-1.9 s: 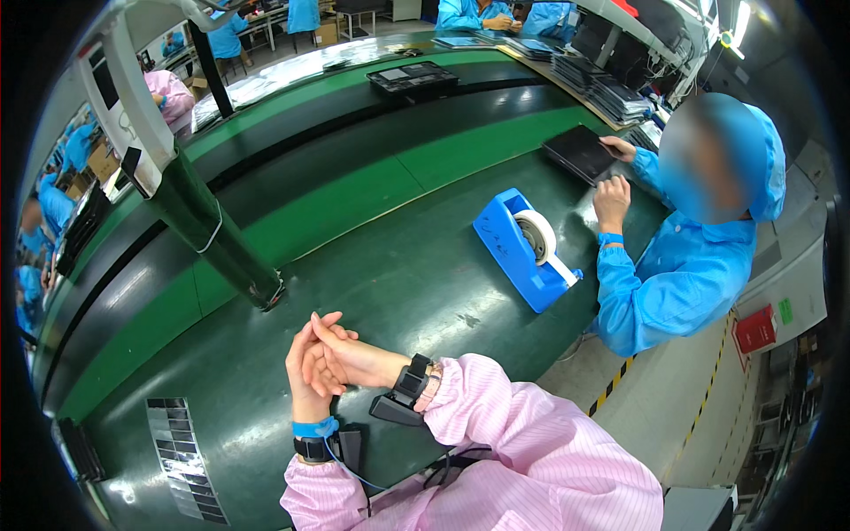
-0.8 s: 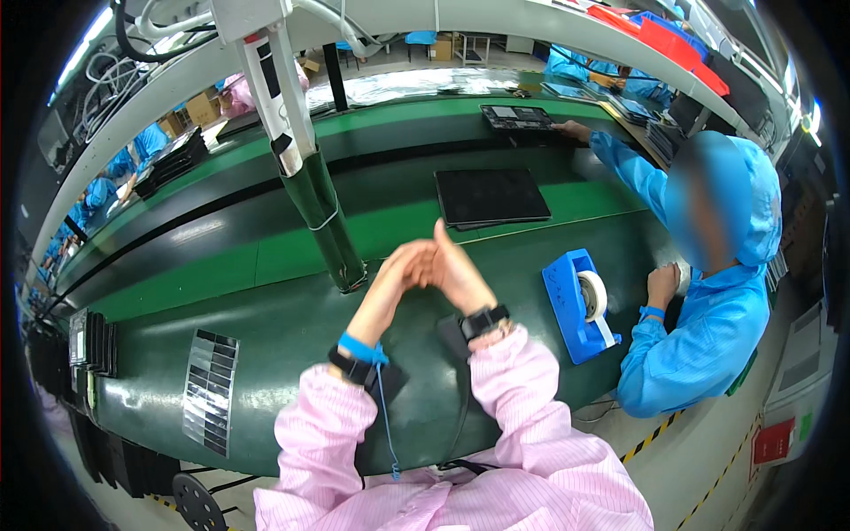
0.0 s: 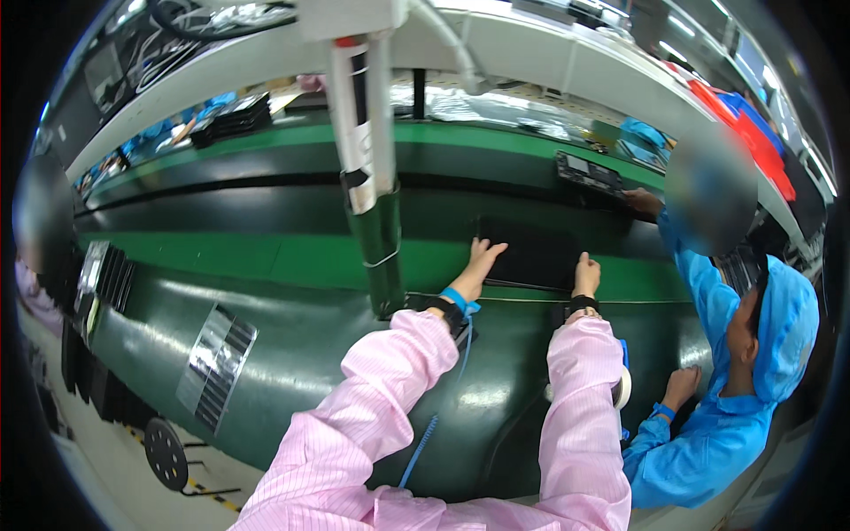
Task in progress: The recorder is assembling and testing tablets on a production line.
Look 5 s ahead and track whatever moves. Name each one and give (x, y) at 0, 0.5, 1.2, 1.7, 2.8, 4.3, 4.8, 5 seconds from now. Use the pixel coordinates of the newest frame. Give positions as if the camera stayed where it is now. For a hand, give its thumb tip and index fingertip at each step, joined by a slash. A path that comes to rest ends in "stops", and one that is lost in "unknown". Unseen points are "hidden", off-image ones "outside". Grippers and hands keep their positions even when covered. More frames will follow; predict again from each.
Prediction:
black Acer tablet: (529, 255) (529, 265) (458, 407) (436, 418) (433, 424) (444, 431) stops
dark gray foam pad: (526, 283) (528, 292) (453, 449) (435, 456) hidden (440, 431) stops
left hand: (502, 246)/(483, 239) (498, 244)/(479, 241) (396, 417)/(419, 401) (380, 426)/(390, 402) (374, 381)/(367, 349) (372, 422)/(351, 373) (373, 426)/(358, 406) (370, 431)/(354, 412)
right hand: (583, 250)/(587, 259) (585, 258)/(589, 263) (531, 405)/(551, 390) (507, 428)/(520, 408) (516, 419)/(521, 397) (535, 435)/(550, 412) (536, 442)/(553, 414) (534, 445)/(548, 421)

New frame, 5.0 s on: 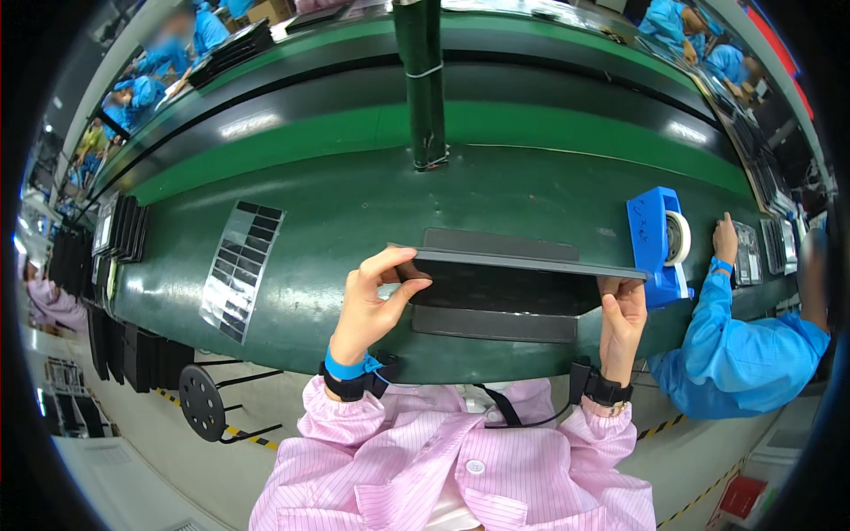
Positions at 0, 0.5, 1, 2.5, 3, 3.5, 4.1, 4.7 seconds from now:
black Acer tablet: (511, 281) (517, 286) (519, 283) (516, 282) (516, 282) (514, 281) (519, 291) (522, 301)
small piece of white tape: hidden (683, 291) (683, 270) (676, 303) (672, 312) (701, 332) (661, 259) (668, 258)
left hand: (425, 286)/(407, 251) (411, 288)/(389, 257) (416, 285)/(394, 248) (411, 288)/(383, 250) (410, 284)/(383, 247) (413, 284)/(389, 247) (415, 289)/(350, 220) (586, 300)/(599, 262)
right hand: (605, 294)/(616, 268) (696, 296)/(690, 291) (685, 272)/(689, 279) (678, 307)/(675, 306) (675, 315)/(672, 313) (697, 355)/(705, 326) (614, 288)/(660, 246) (623, 300)/(673, 254)

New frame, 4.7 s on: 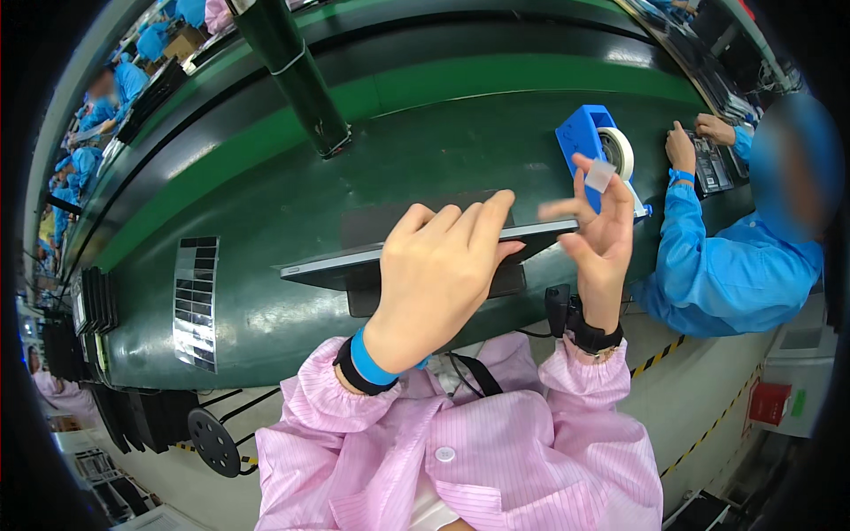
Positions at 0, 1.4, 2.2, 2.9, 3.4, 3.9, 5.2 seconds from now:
small piece of white tape: (599, 175) (564, 210) (570, 229) (566, 227) (575, 234) (560, 224) (556, 225)
left hand: (509, 245)/(507, 199) (509, 229)/(499, 194) (514, 228)/(501, 192) (516, 231)/(504, 199) (514, 229)/(502, 197) (516, 229)/(503, 197) (509, 234)/(506, 196)
right hand: (557, 234)/(604, 169) (545, 220)/(563, 204) (573, 236)/(583, 234) (561, 230)/(580, 224) (572, 237)/(590, 233) (556, 228)/(576, 223) (560, 239)/(562, 223)

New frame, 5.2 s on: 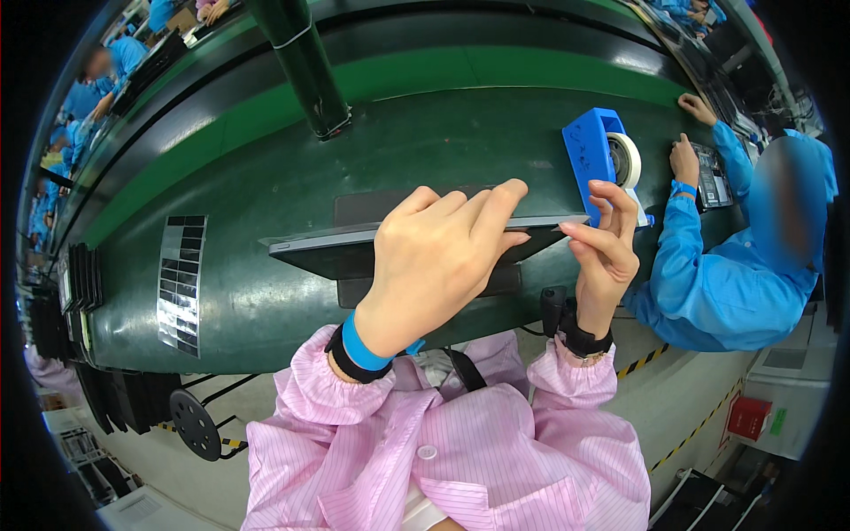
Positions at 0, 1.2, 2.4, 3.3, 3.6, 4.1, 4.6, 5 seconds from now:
black Acer tablet: (428, 247) (425, 247) (422, 250) (418, 261) (432, 256) (424, 255) (433, 245) (423, 255)
small piece of white tape: (560, 228) (567, 224) (571, 223) (569, 240) (576, 239) (572, 237) (578, 219) (535, 173)
left hand: (513, 234)/(514, 195) (510, 237)/(520, 215) (497, 238)/(557, 216) (481, 275)/(498, 209) (405, 286)/(400, 242) (364, 268)/(233, 195) (351, 268)/(351, 256) (329, 267)/(290, 204)
right hand: (563, 243)/(567, 226) (570, 223)/(579, 212) (579, 213)/(596, 200) (569, 247)/(576, 234) (569, 244)/(581, 235) (572, 241)/(579, 232) (527, 261)/(533, 249) (554, 268)/(570, 216)

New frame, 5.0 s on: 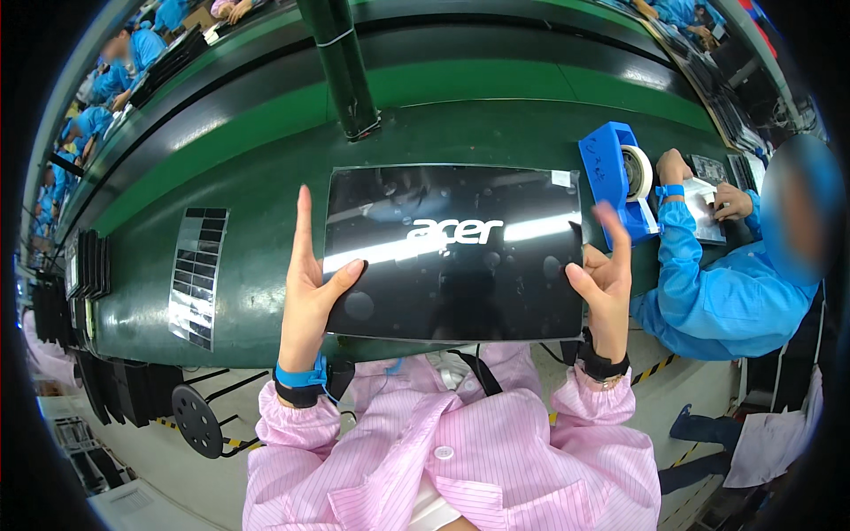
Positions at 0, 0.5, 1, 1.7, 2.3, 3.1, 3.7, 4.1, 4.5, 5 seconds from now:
black Acer tablet: (454, 252) (460, 253) (462, 252) (451, 252) (434, 259) (439, 259) (464, 248) stops
left hand: (362, 260)/(323, 198) (281, 252)/(356, 245) (354, 266)/(354, 248) (374, 258)/(369, 248) (383, 264)/(379, 243) (374, 275)/(375, 255) (377, 275)/(373, 249) (353, 275)/(346, 257) (353, 275)/(347, 258) (348, 271)/(339, 254)
right hand: (574, 269)/(589, 220) (588, 262)/(575, 240) (584, 251)/(583, 238) (594, 230)/(583, 220) (391, 266)/(388, 241) (365, 281)/(352, 279) (411, 282)/(396, 266) (665, 211)/(662, 209) (651, 215)/(654, 218) (664, 214)/(669, 203)

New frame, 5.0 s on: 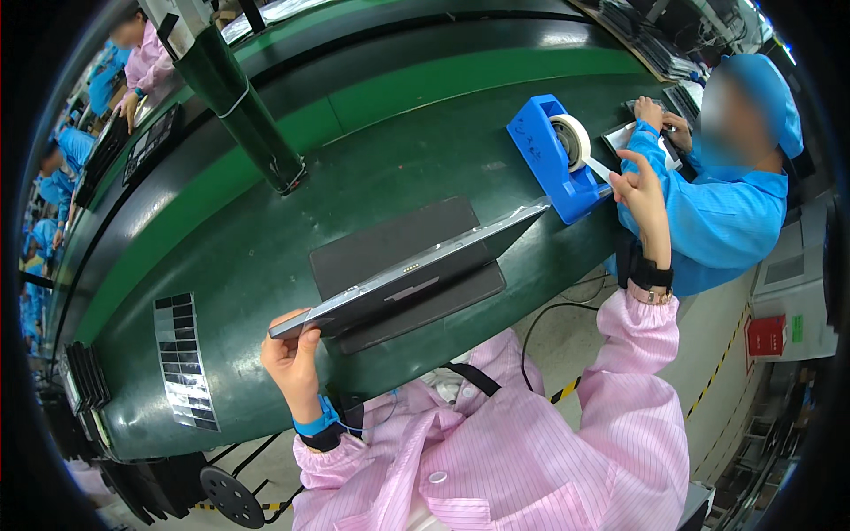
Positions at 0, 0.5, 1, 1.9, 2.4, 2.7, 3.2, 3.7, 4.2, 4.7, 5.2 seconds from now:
black Acer tablet: (417, 276) (415, 279) (419, 278) (399, 281) (375, 290) (376, 290) (383, 284) (402, 278) (381, 291) (377, 313) (387, 329)
small piece of white tape: (607, 175) (607, 202) (601, 207) (332, 349) (318, 313) (326, 316) (321, 305) (352, 295) (340, 310) (327, 327) hidden
left hand: (313, 327)/(301, 313) (313, 331)/(300, 316) (313, 331)/(301, 317) (341, 318)/(332, 297) (346, 315)/(339, 293) (347, 315)/(338, 294) (345, 316)/(337, 296) (348, 316)/(340, 297) (340, 323)/(330, 299) (351, 329)/(341, 308) (356, 351)/(350, 327)
right hand: (612, 173)/(614, 160) (611, 201)/(608, 198) (603, 211)/(601, 211) (350, 352)/(333, 341) (328, 320)/(324, 310) (335, 322)/(332, 312) (326, 311)/(326, 297) (359, 350)/(347, 347) (320, 338)/(290, 326) (330, 350)/(278, 310) (330, 373)/(304, 372)

